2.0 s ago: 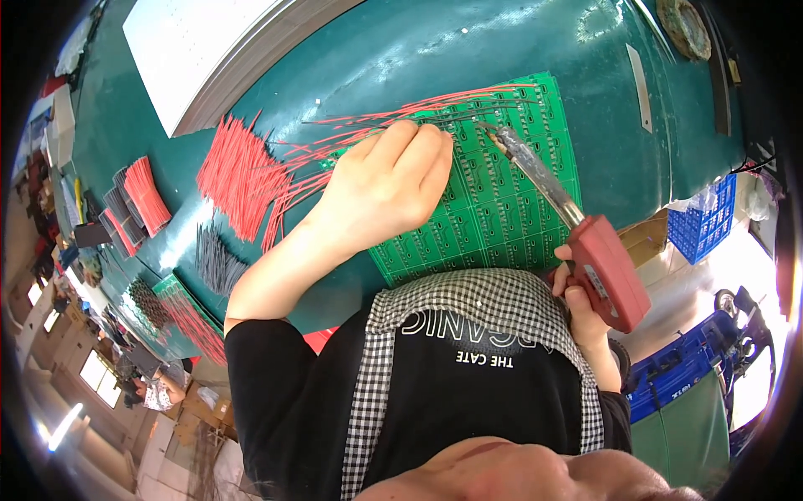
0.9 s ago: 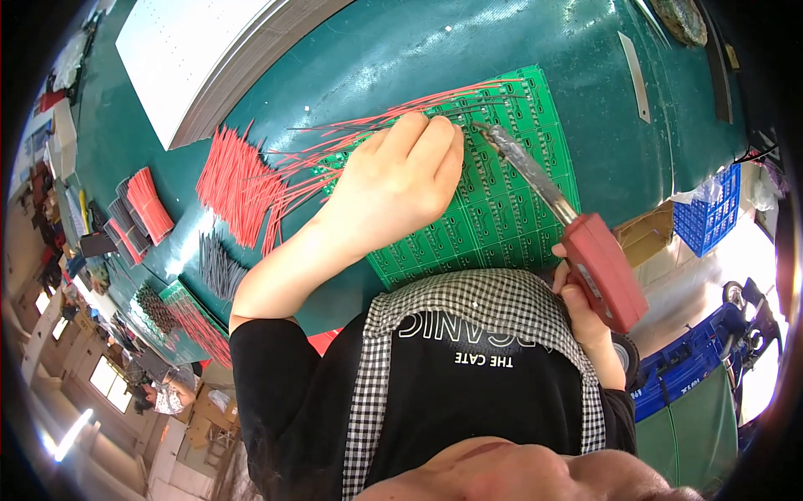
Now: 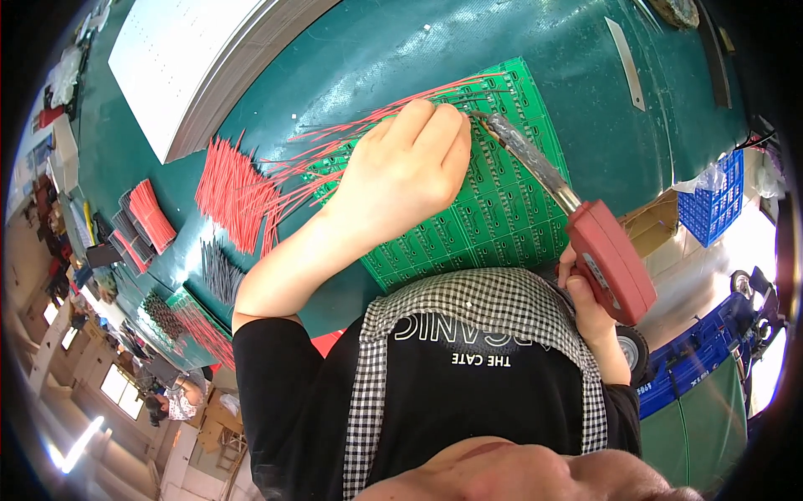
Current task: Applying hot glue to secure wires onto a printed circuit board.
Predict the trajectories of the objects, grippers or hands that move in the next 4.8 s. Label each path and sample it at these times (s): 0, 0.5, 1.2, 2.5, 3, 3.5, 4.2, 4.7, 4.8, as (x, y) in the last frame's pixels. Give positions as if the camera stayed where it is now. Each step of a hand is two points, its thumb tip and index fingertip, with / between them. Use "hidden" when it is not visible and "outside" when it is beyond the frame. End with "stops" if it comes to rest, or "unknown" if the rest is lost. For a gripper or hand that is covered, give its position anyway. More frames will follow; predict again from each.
red-handled soldering gun: (595, 233) (608, 233) (609, 229) (619, 230) (646, 250) (636, 251) (639, 223) (627, 213) (626, 212)
single black wire: (464, 111) (462, 103) (483, 104) (482, 91) hidden hidden hidden hidden hidden
single red wire: hidden hidden hidden hidden hidden (395, 156) (488, 106) (475, 107) (477, 108)
left hand: (438, 151)/(457, 121) (440, 145)/(446, 132) (461, 136)/(482, 111) (459, 137)/(478, 109) (375, 170)/(377, 151) (346, 183)/(341, 176) (496, 103)/(491, 94) (482, 106)/(478, 97) (482, 107)/(479, 98)
right hand: (555, 281)/(584, 215) (572, 281)/(590, 217) (571, 280)/(599, 210) (585, 275)/(601, 213) (615, 287)/(627, 244) (605, 286)/(629, 246) (614, 266)/(628, 212) (609, 259)/(615, 198) (607, 258)/(612, 199)

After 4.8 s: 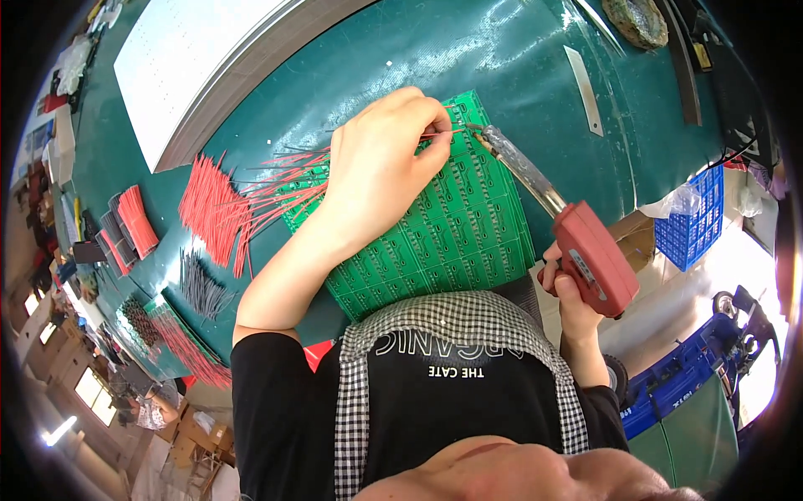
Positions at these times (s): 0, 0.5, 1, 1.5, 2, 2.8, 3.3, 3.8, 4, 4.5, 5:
red-handled soldering gun: (581, 233) (583, 242) (593, 240) (606, 257) (583, 281) (596, 293) (600, 274) (596, 279) (590, 281) (550, 272) (475, 295)
single red wire: (428, 135) (436, 137) (434, 134) (344, 180) (344, 180) hidden hidden hidden hidden hidden hidden
small bunch of black wires: hidden hidden hidden hidden (197, 275) (181, 280) (230, 272) (189, 285) (185, 283) (328, 328) (346, 264)
left hand: (438, 135)/(435, 126) (442, 136)/(440, 129) (442, 136)/(436, 131) (262, 190)/(253, 188) (194, 276)/(191, 271) (178, 289)/(172, 281) (233, 271)/(224, 264) (188, 283)/(190, 276) (184, 281)/(186, 274) (321, 330)/(333, 323) (349, 282)/(359, 276)
right hand: (559, 278)/(568, 221) (549, 290)/(571, 227) (565, 288)/(575, 229) (579, 296)/(590, 253) (551, 322)/(573, 276) (562, 328)/(584, 283) (566, 307)/(583, 271) (564, 314)/(577, 273) (560, 316)/(573, 276) (516, 285)/(534, 264) (481, 303)/(491, 287)

